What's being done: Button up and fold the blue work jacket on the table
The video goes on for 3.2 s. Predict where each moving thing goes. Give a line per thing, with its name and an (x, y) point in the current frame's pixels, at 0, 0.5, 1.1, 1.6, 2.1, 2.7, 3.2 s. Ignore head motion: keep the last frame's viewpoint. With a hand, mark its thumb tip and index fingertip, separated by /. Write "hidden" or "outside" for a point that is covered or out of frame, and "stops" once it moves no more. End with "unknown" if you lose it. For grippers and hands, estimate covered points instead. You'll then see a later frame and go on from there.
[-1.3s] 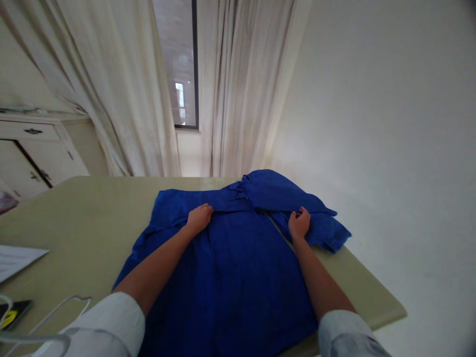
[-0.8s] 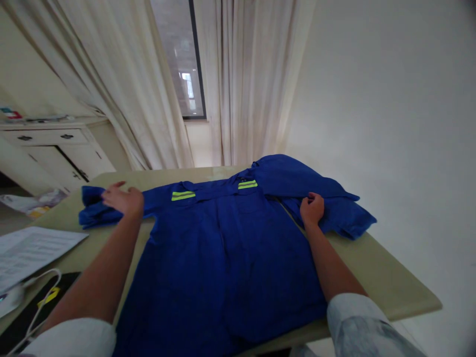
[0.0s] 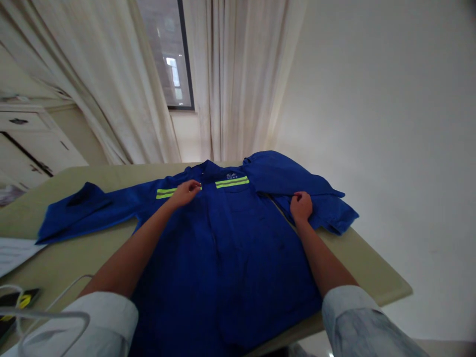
left hand: (198, 186)/(200, 182) (205, 214)/(206, 204) (201, 214)/(204, 203) (196, 223)/(201, 213) (208, 249)/(207, 228) (207, 250)/(208, 229) (226, 265)/(229, 241)
right hand: (297, 197)/(294, 195) (296, 197)/(294, 194) (232, 230)/(228, 212) (222, 278)/(210, 253) (232, 313)/(235, 289) (233, 321)/(231, 315) (229, 326)/(233, 328)

